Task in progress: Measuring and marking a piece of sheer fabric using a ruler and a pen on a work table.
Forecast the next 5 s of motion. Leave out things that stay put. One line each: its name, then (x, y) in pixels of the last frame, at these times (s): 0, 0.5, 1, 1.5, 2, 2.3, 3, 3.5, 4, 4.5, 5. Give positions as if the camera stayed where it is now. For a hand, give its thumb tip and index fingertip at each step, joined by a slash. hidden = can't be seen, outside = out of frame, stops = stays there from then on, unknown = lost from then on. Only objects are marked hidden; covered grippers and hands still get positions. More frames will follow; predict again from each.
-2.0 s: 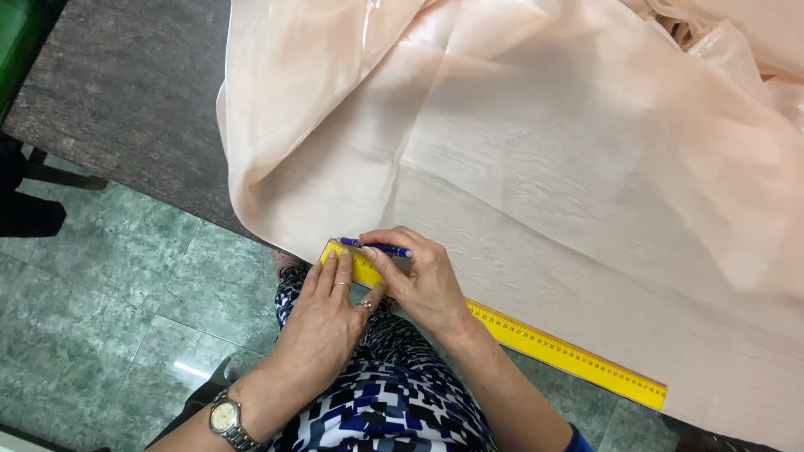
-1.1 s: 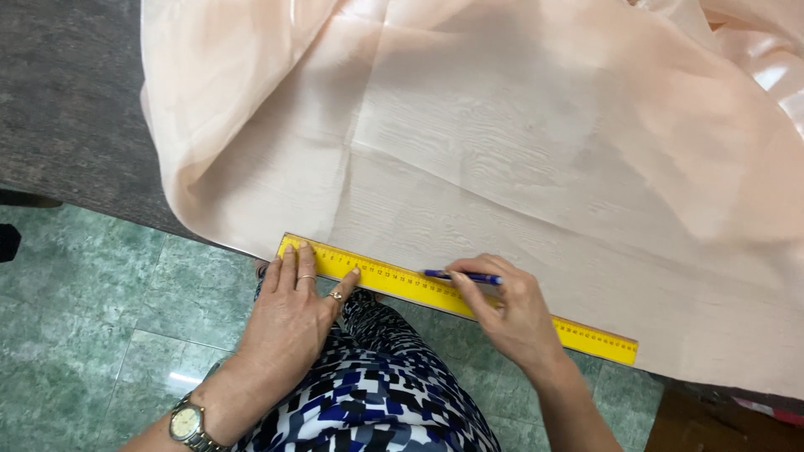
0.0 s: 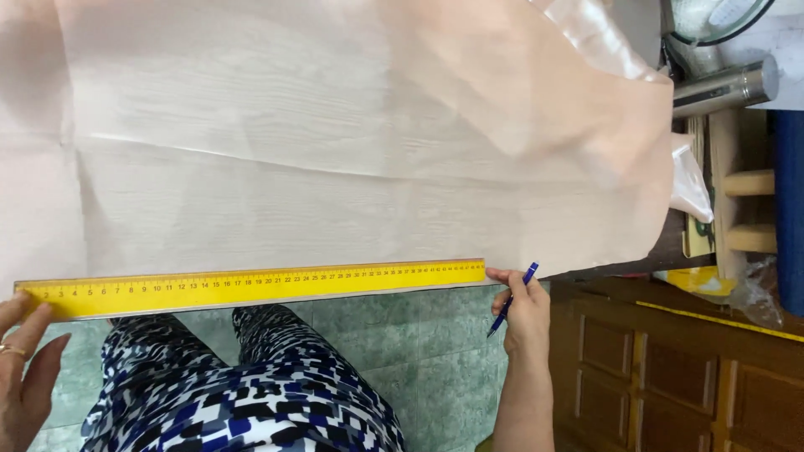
long yellow ruler: (266, 286) (267, 288) (269, 289) (267, 288) (273, 287) (283, 284) (286, 285) (282, 285) (290, 286) (290, 286) (280, 287)
blue pen: (513, 299) (516, 300) (515, 303) (513, 301) (519, 297) (456, 261) (346, 273) (444, 267) (466, 265) (462, 266) (543, 267)
left hand: (64, 341)/(42, 305) (70, 338)/(67, 307) (64, 343)/(62, 307) (63, 344)/(63, 303) (87, 336)/(72, 307) (212, 346)/(237, 302) (324, 309)/(356, 273) (314, 306)/(358, 276) (370, 342)/(390, 288) (370, 315)/(416, 275) (366, 306)/(417, 277)
right hand: (516, 272)/(495, 273) (520, 272)/(504, 275) (517, 276)/(502, 280) (517, 273)/(500, 277) (525, 269)/(508, 274) (472, 247)/(441, 254) (335, 272)/(330, 268) (439, 261)/(429, 259) (465, 258)/(456, 258) (458, 260)/(450, 260) (542, 257)/(534, 260)

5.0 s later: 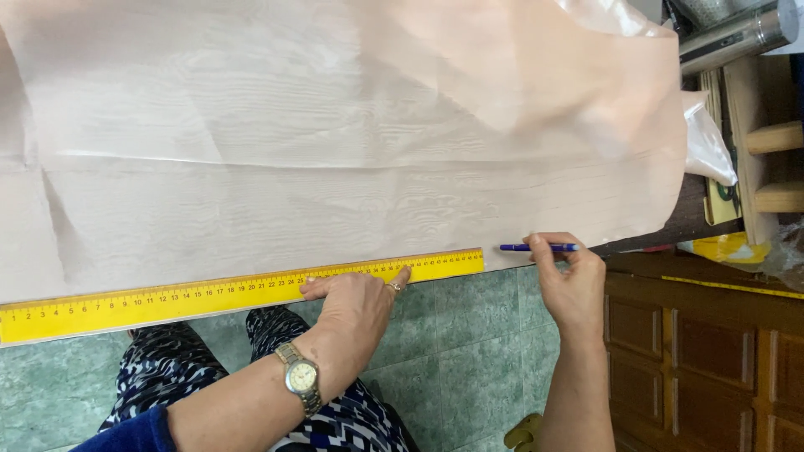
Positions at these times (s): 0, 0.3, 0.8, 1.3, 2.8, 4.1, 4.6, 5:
long yellow ruler: (261, 290) (270, 285) (272, 291) (278, 293) (336, 288) (261, 281) (264, 279) (269, 276)
blue pen: (536, 247) (528, 284) (512, 290) (517, 287) hidden (510, 275) (514, 274) (515, 272)
left hand: (352, 303)/(406, 269) (305, 312)/(305, 277) (4, 322)/outside outside (6, 324)/(12, 333) unknown
right hand: (534, 237)/(527, 241) (523, 250)/(503, 254) (507, 255)/(494, 254) (511, 251)/(498, 257) (570, 207)/(560, 213) (506, 242)/(493, 242) (511, 240)/(498, 240) (511, 238)/(499, 238)

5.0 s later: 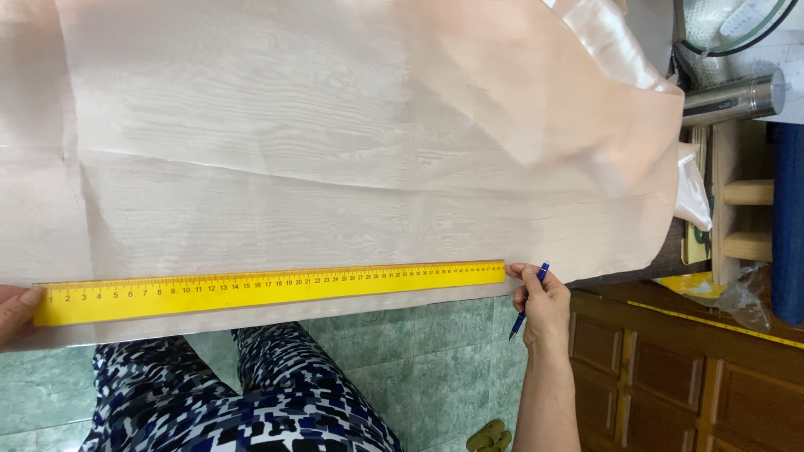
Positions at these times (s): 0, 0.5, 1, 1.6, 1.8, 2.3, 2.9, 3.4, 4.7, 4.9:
long yellow ruler: (286, 286) (300, 287) (316, 294) (265, 355) (166, 377) outside outside outside outside outside
blue pen: (529, 301) (530, 300) (533, 278) (496, 299) (440, 330) (255, 291) (256, 118) (263, 102) (166, 185) (168, 191)
right hand: (527, 268)/(515, 266) (522, 270)/(509, 268) (521, 268)/(510, 267) (478, 288)/(474, 291) (409, 309)/(424, 322) (219, 235)/(210, 266) (242, 78)/(233, 101) (238, 98)/(230, 85) (146, 203)/(138, 192) (148, 210)/(138, 198)

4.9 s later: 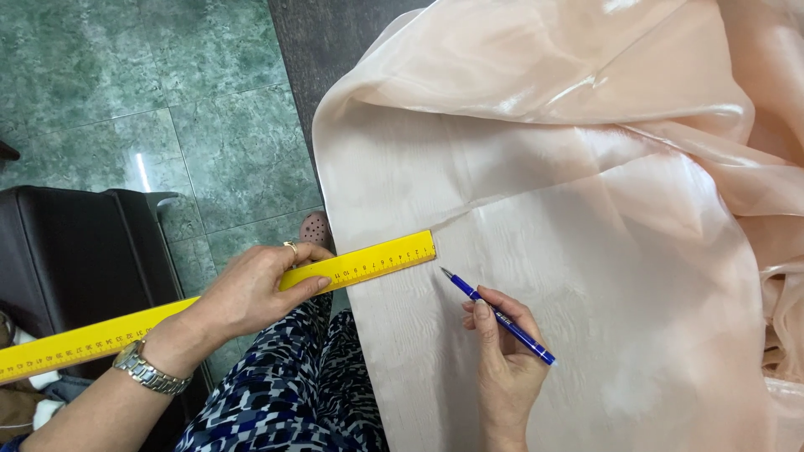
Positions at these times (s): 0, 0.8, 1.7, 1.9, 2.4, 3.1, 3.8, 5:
long yellow ruler: (199, 311) (201, 311) (209, 312) (185, 322) (197, 295) (203, 294) stops
blue pen: (498, 315) (511, 327) (516, 343) (509, 333) (508, 317) (528, 317) (521, 311) (475, 308)
left hand: (326, 281)/(333, 262) (320, 267)/(321, 254) (317, 255)/(323, 250) (329, 258)/(322, 263) (339, 260)/(337, 255) (318, 242)/(312, 258) (329, 256)/(330, 254) (333, 255)/(337, 251)
right hand: (478, 306)/(479, 291) (497, 315)/(495, 305) (503, 331)/(501, 319) (499, 326)/(495, 308) (494, 307)/(496, 288) (519, 306)/(515, 291) (511, 299)/(510, 284) (462, 302)/(460, 282)

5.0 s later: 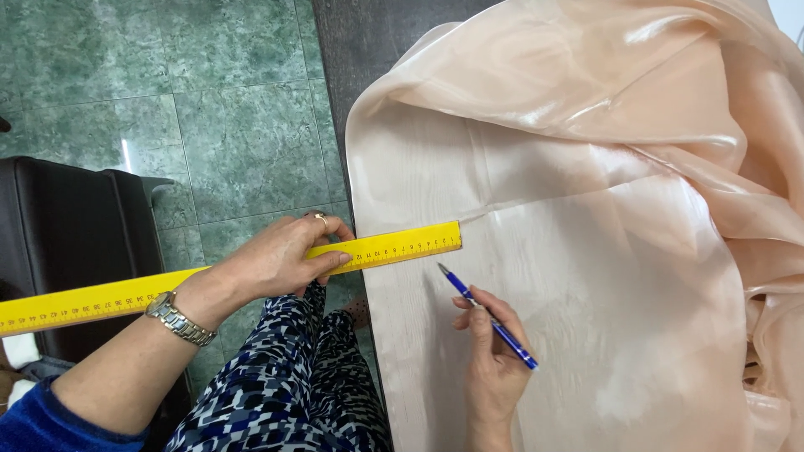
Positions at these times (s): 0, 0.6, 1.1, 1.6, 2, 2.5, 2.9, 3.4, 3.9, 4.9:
blue pen: (487, 316) (450, 302) (433, 297) (431, 297) (432, 298) (452, 295) (451, 294) (456, 295) (472, 292) (472, 295)
right hand: (476, 309)/(474, 290) (423, 296)/(430, 282) (407, 294)/(407, 280) (405, 293)/(406, 281) (405, 293)/(405, 281) (427, 289)/(429, 276) (425, 287)/(425, 276) (430, 287)/(428, 279) (445, 283)/(446, 271) (447, 280)/(442, 277)

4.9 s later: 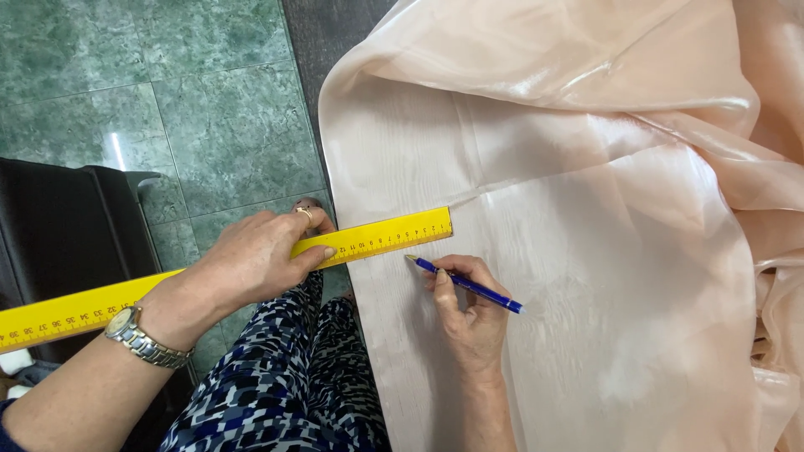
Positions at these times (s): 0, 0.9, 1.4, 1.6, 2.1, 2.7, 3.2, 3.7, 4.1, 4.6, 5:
long yellow ruler: (199, 281) (196, 282) (198, 283) (195, 283) (194, 282) (195, 283) (195, 283) (192, 285) (191, 286) (188, 283) (161, 235)
blue pen: (465, 284) (476, 279) (482, 284) (498, 284) (491, 278) (492, 277) (503, 283) (507, 278) (508, 276) (511, 277) (562, 331)
left hand: (327, 247)/(331, 239) (327, 247)/(328, 238) (329, 248)/(328, 241) (328, 250)/(327, 242) (327, 251)/(326, 245) (329, 251)/(321, 245) (330, 251)/(316, 250) (328, 254)/(316, 250) (330, 256)/(313, 251) (326, 249)/(316, 245) (285, 191)/(292, 183)
right hand: (437, 270)/(432, 266) (450, 266)/(445, 261) (456, 270)/(451, 266) (473, 265)/(471, 265) (463, 260)/(461, 256) (464, 260)/(460, 254) (475, 263)/(470, 260) (481, 259)/(476, 254) (482, 256)/(478, 252) (482, 259)/(478, 255) (549, 313)/(533, 297)

